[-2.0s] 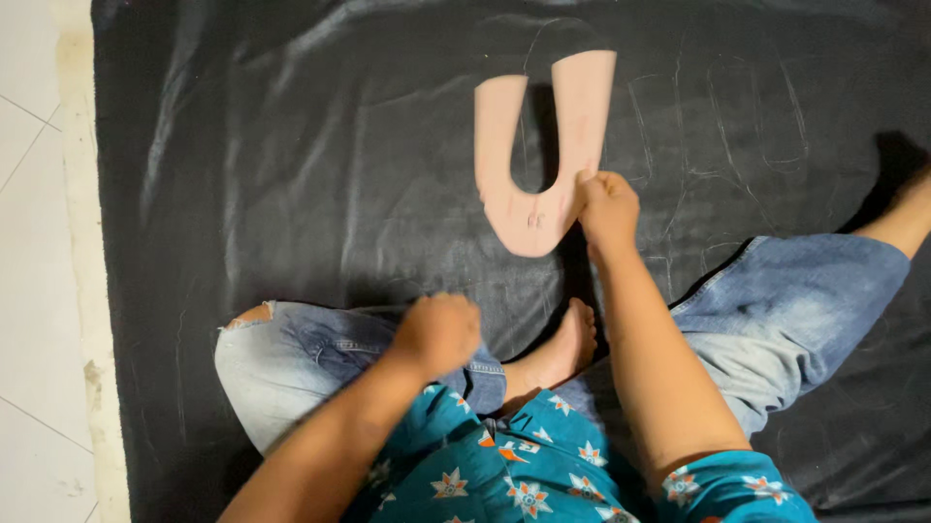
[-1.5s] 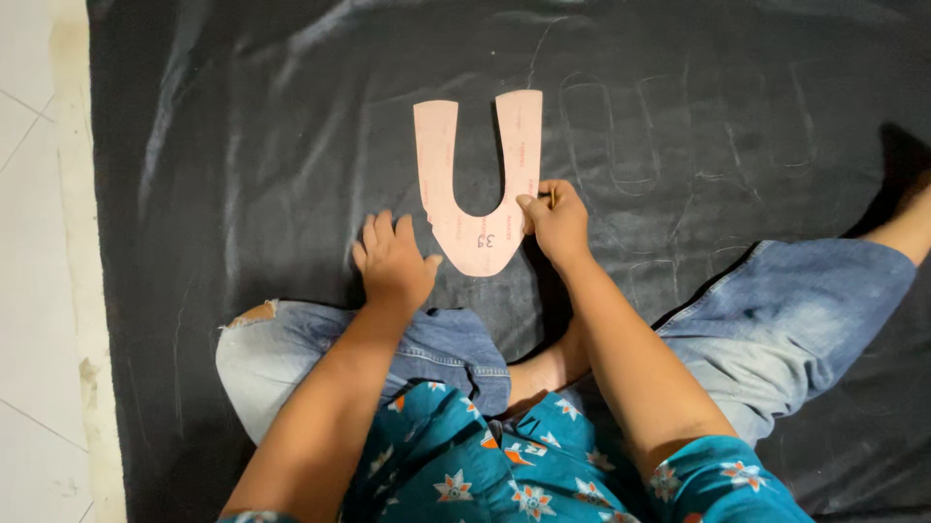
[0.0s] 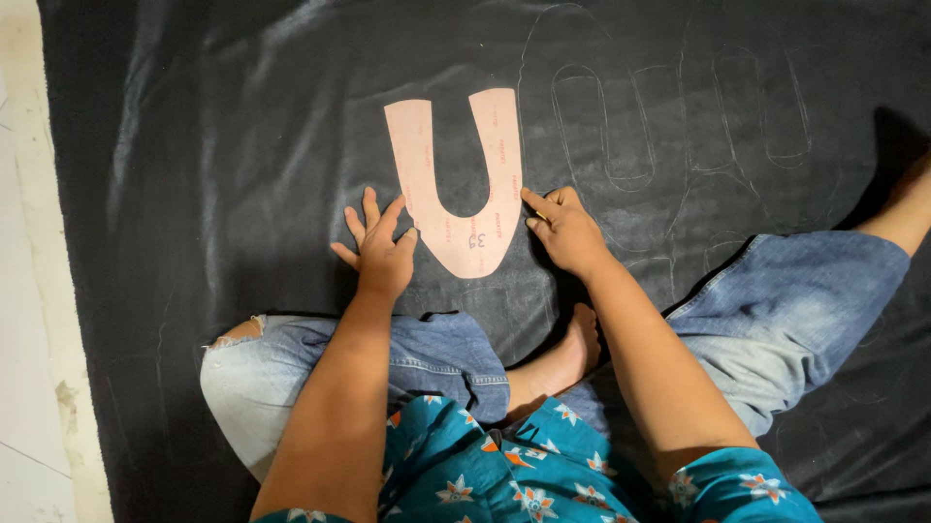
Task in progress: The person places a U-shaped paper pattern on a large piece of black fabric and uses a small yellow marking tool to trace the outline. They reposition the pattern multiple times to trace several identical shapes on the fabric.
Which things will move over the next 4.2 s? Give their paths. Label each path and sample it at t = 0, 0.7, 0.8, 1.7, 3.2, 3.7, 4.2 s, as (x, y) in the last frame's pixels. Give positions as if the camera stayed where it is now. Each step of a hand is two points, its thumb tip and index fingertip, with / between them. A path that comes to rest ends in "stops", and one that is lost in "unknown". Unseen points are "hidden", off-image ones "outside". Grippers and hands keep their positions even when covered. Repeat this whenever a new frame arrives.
right hand: (532, 223)/(525, 192) (544, 221)/(527, 192) (541, 219)/(528, 193) (531, 205)/(528, 198) (542, 213)/(530, 196) stops

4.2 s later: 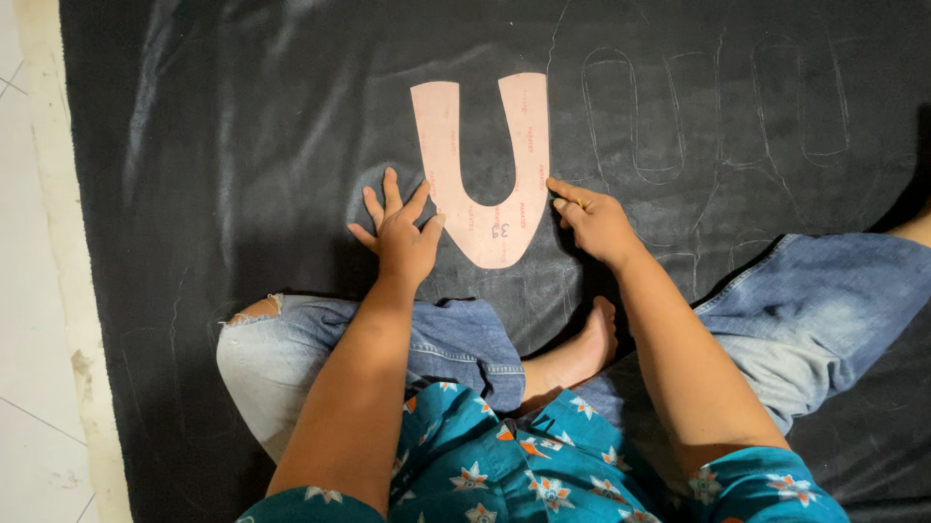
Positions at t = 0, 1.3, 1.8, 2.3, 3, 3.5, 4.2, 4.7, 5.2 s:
small yellow marking tool: hidden hidden hidden hidden hidden hidden (564, 205) (572, 205) (535, 208)
left hand: (443, 222)/(432, 187) (440, 224)/(430, 191) (440, 224)/(430, 190) (442, 225)/(431, 191) (443, 225)/(431, 190) (440, 223)/(430, 189) (444, 221)/(431, 189) (443, 222)/(436, 192) (486, 240)/(466, 198)

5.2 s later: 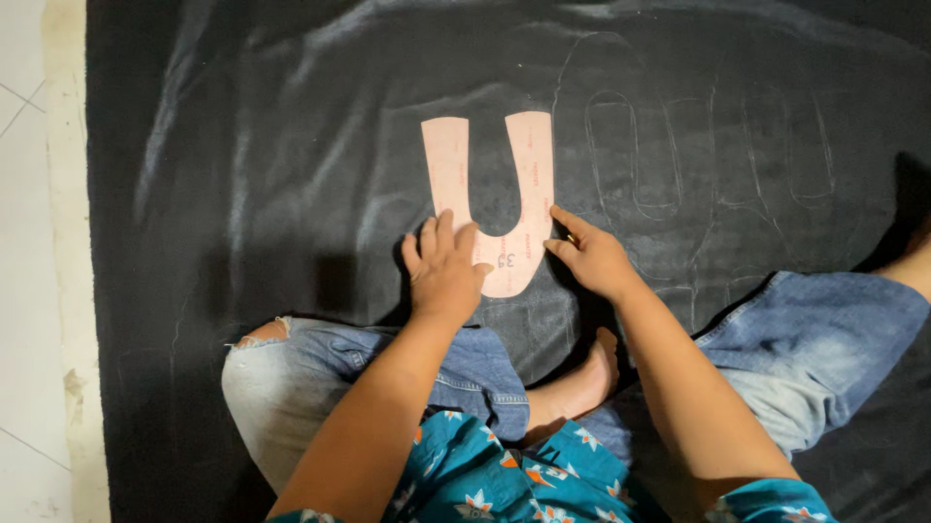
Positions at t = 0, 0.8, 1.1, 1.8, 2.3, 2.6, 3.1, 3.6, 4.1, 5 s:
small yellow marking tool: (537, 238) (472, 241) (470, 240) (466, 239) (463, 227) (463, 226) (458, 218) (464, 235) (475, 253) (451, 189)
left hand: (488, 268)/(470, 226) (525, 298)/(520, 304) (525, 295)/(521, 298) (533, 295)/(523, 302) (532, 290)/(522, 296) (533, 290)/(522, 297) (525, 287)/(520, 283) (530, 290)/(520, 294) (530, 289)/(521, 287) (507, 264)/(501, 254)
right hand: (554, 243)/(558, 210) (467, 254)/(471, 250) (467, 261)/(471, 256) (468, 243)/(471, 242) (461, 234)/(466, 234) (461, 234)/(464, 234) (459, 224)/(461, 222) (468, 239)/(468, 237) (484, 262)/(481, 259) (455, 195)/(460, 193)

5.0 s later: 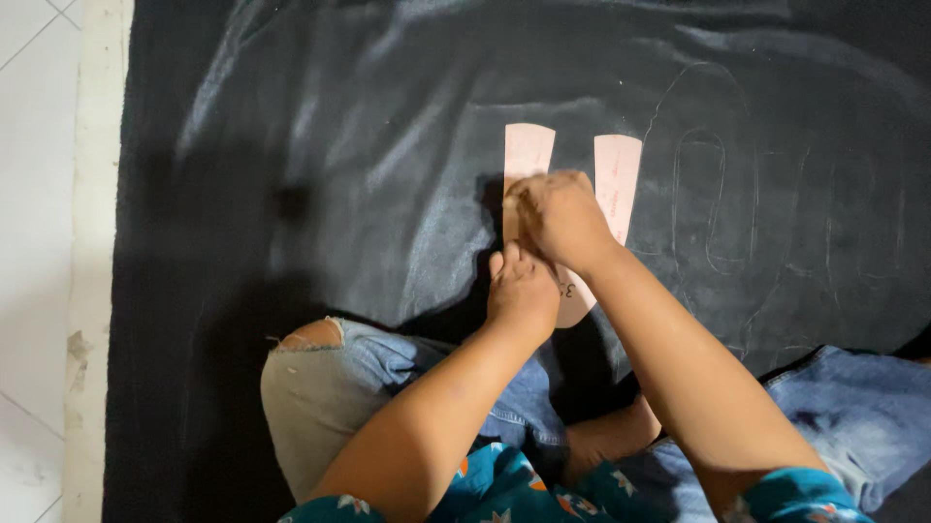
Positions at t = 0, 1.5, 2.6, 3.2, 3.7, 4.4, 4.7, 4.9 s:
small yellow marking tool: (512, 196) (514, 126) (523, 125) (565, 133) (565, 132) (551, 204) (560, 169) (551, 221)
left hand: (549, 281)/(543, 269) (530, 265)/(526, 210) (531, 262)/(527, 209) (530, 262)/(524, 207) (531, 270)/(526, 206) (534, 273)/(525, 204) (539, 281)/(525, 207) (529, 271)/(526, 205)
right hand: (515, 203)/(520, 202) (513, 127)/(521, 125) (530, 128)/(535, 122) (568, 132)/(572, 127) (565, 132)/(572, 131) (552, 202)/(558, 200) (560, 176)/(562, 174) (555, 225)/(555, 219)

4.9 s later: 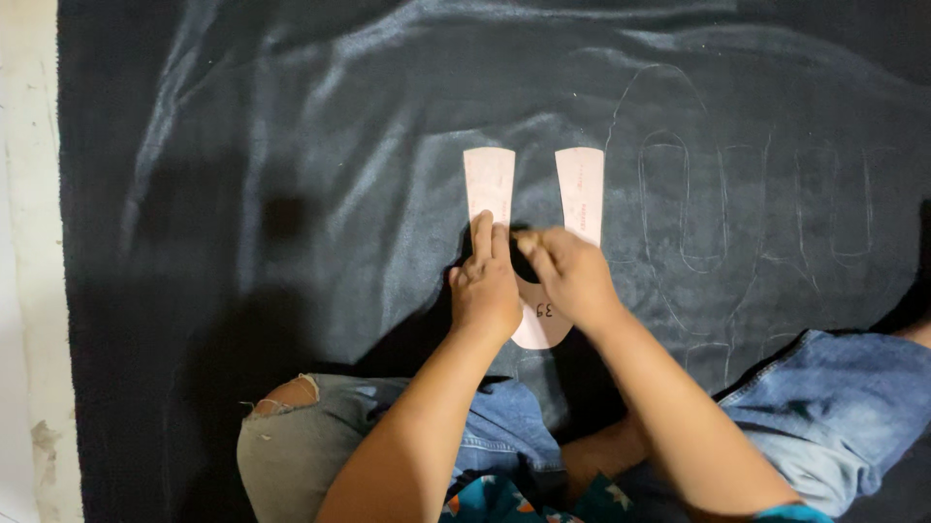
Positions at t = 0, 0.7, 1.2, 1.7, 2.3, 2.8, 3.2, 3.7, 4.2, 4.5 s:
small yellow marking tool: (524, 240) (547, 282) (572, 273) (573, 272) (574, 269) (574, 271) (575, 186) (555, 286) (549, 282) (580, 229)
right hand: (528, 244)/(527, 236) (549, 281)/(550, 279) (570, 276)/(577, 274) (572, 275)/(578, 271) (568, 274)/(575, 268) (580, 271)/(588, 264) (577, 190)/(583, 191) (554, 282)/(559, 278) (550, 282)/(554, 276) (579, 228)/(587, 227)

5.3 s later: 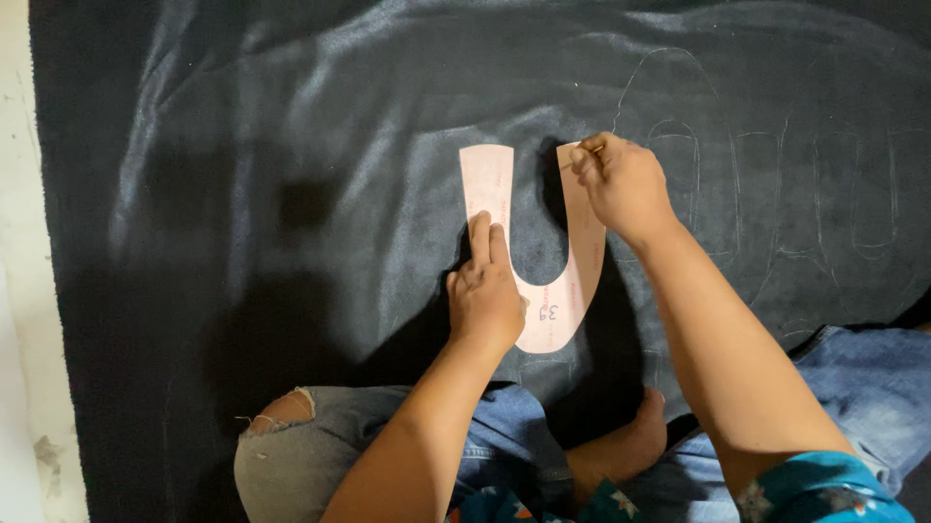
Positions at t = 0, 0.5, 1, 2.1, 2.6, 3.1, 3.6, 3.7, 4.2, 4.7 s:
small yellow marking tool: (575, 161) (579, 139) (598, 135) (607, 138) (575, 136) (607, 141) (609, 143) (609, 136) (606, 226) (600, 255)
left hand: (522, 302)/(493, 227) (524, 303)/(493, 227) (524, 300)/(494, 226) (530, 279)/(536, 230) (571, 265)/(570, 198) (567, 261)/(567, 197) (570, 263)/(569, 197) (570, 264)/(569, 197) (561, 276)/(571, 195) (551, 293)/(568, 194)
right hand: (576, 150)/(580, 153) (576, 134)/(580, 140) (596, 131)/(599, 131) (618, 130)/(613, 136) (580, 133)/(581, 135) (609, 136)/(614, 135) (611, 133)/(613, 138) (613, 126)/(613, 131) (610, 210)/(612, 213) (606, 267)/(605, 261)

